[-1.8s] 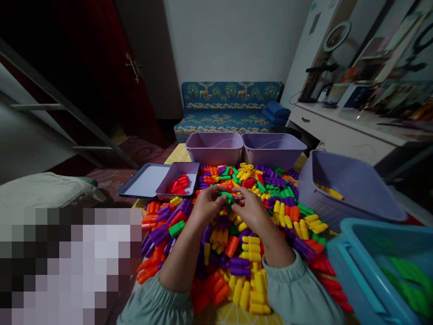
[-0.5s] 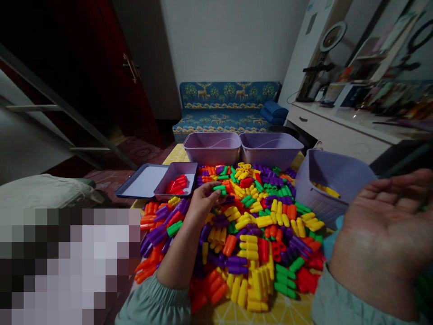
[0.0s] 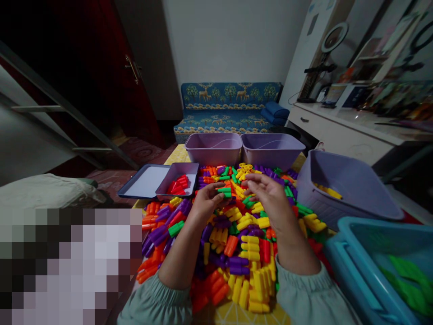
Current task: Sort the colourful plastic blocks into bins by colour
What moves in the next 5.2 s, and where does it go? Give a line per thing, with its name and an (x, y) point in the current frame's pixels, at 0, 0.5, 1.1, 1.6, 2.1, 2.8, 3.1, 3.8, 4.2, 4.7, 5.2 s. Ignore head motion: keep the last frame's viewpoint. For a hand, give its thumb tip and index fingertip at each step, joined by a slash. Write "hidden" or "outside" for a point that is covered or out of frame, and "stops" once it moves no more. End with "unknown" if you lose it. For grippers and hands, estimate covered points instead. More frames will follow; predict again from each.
purple plastic block: hidden hidden hidden hidden (234, 193) (235, 198) (235, 198) (237, 197) (240, 185) hidden hidden
left hand: (229, 193)/(225, 185) (232, 192)/(228, 192) (219, 204)/(225, 187) (224, 208)/(230, 196) (231, 197)/(231, 183) (220, 200)/(222, 198) (219, 208)/(223, 201) (220, 201)/(227, 193) (239, 189)/(236, 178) (257, 146)/(251, 135) (227, 252)/(238, 218)
right hand: (247, 182)/(245, 178) (229, 202)/(224, 195) (245, 195)/(242, 185) (234, 203)/(229, 196) (233, 193)/(233, 192) (237, 203)/(230, 194) (235, 206)/(231, 195) (238, 201)/(235, 194) (237, 190)/(235, 179) (258, 143)/(265, 135) (243, 196)/(240, 189)

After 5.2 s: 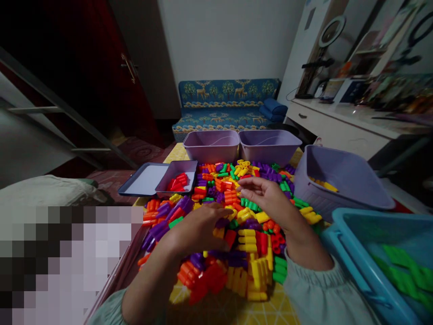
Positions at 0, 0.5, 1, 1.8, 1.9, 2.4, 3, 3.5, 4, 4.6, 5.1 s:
yellow plastic block: hidden hidden hidden hidden hidden (245, 186) (255, 172) (319, 167) hidden hidden hidden
purple plastic block: hidden hidden hidden hidden hidden hidden hidden hidden hidden (244, 190) (227, 187)
left hand: (225, 245)/(236, 212) (222, 270)/(231, 223) (222, 200)/(229, 180) (233, 197)/(229, 184) (236, 202)/(232, 184) (229, 197)/(231, 189) (229, 196)/(230, 192) (229, 196)/(230, 192) (223, 190)/(224, 188) (232, 204)/(229, 192) (224, 186)/(222, 178)
right hand: (240, 191)/(238, 185) (241, 253)/(233, 220) (236, 193)/(229, 178) (243, 190)/(243, 186) (244, 199)/(243, 190) (240, 189)/(239, 188) (251, 173)/(253, 171) (319, 170)/(317, 164) (244, 196)/(240, 188) (243, 194)/(242, 193) (234, 188)/(231, 186)

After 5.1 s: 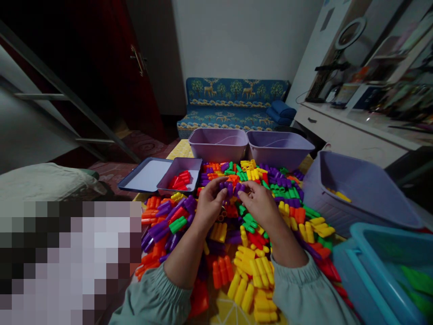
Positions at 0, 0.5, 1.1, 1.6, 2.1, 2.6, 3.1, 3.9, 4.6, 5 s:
purple plastic block: (233, 189) (232, 188) (235, 189) (238, 185) (234, 184) (232, 191) (226, 192) (225, 190) hidden hidden
left hand: (230, 188)/(229, 179) (232, 187)/(226, 181) (233, 186)/(233, 183) (236, 189)/(238, 180) (236, 189)/(230, 177) (233, 188)/(230, 185) (226, 185)/(222, 186) (225, 183)/(224, 186) (231, 194)/(233, 195) (233, 191)/(234, 190)
right hand: (240, 191)/(237, 188) (233, 195)/(233, 189) (234, 195)/(234, 189) (239, 190)/(239, 177) (237, 189)/(235, 179) (237, 190)/(236, 190) (240, 180)/(238, 178) (257, 172)/(256, 170) (242, 211)/(243, 204) (236, 200)/(234, 191)

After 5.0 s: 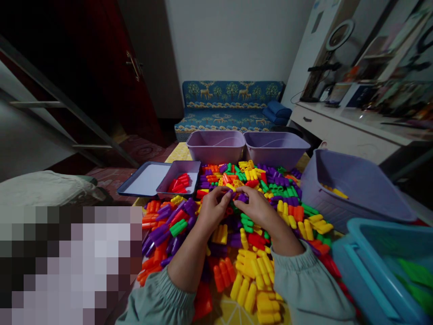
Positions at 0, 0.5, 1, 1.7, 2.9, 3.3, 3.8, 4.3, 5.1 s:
yellow plastic block: hidden (235, 191) (233, 190) (276, 165) hidden hidden hidden hidden hidden
red plastic block: hidden hidden hidden hidden (251, 187) (252, 192) (238, 194) (230, 190) (194, 177)
left hand: (232, 192)/(233, 191) (225, 192)/(227, 192) (233, 199)/(230, 182) (229, 191)/(228, 184) (223, 191)/(226, 188) (232, 196)/(230, 183) (236, 200)/(235, 188) (233, 194)/(232, 183) (198, 180)/(186, 173)
right hand: (236, 201)/(233, 192) (244, 197)/(239, 185) (235, 197)/(231, 179) (271, 171)/(278, 165) (254, 194)/(248, 177) (253, 196)/(248, 190) (242, 200)/(240, 192) (237, 196)/(234, 190) (241, 186)/(241, 179)

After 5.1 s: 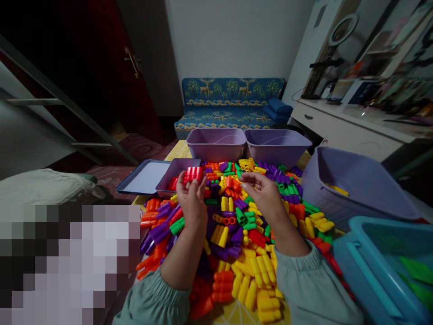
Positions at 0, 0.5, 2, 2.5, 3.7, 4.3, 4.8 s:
yellow plastic block: hidden hidden hidden hidden (228, 203) (230, 185) (275, 161)
left hand: (198, 177)/(186, 170) (197, 177)/(189, 164) (236, 190)/(231, 188) (236, 190)/(231, 187) (227, 204)/(225, 194) (231, 190)/(226, 182) (230, 187)/(227, 183)
right hand: (241, 183)/(242, 177) (241, 185)/(239, 182) (233, 191)/(230, 187) (235, 187)/(232, 186) (234, 199)/(231, 196) (230, 196)/(227, 189) (272, 168)/(272, 171)

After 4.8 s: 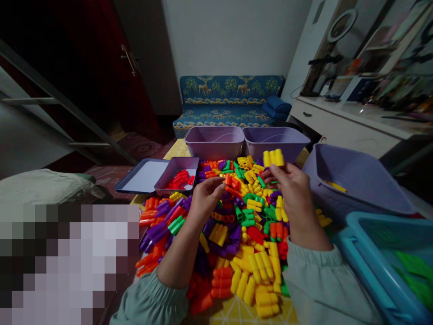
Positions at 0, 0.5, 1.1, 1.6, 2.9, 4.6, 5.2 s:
green plastic block: hidden hidden hidden (236, 205) (237, 181) hidden hidden
green plastic block: hidden hidden hidden hidden hidden (217, 196) (227, 191)
left hand: (228, 184)/(226, 181) (232, 193)/(232, 192) (249, 232)/(244, 204) (233, 212)/(237, 194) (237, 186)/(231, 173) (207, 196)/(213, 182) (226, 177)/(229, 183)
right hand: (270, 165)/(270, 168) (305, 162)/(300, 162) (253, 201)/(249, 192) (252, 202)/(241, 193) (235, 181)/(238, 184) (416, 167)/(417, 154) (238, 187)/(237, 175)

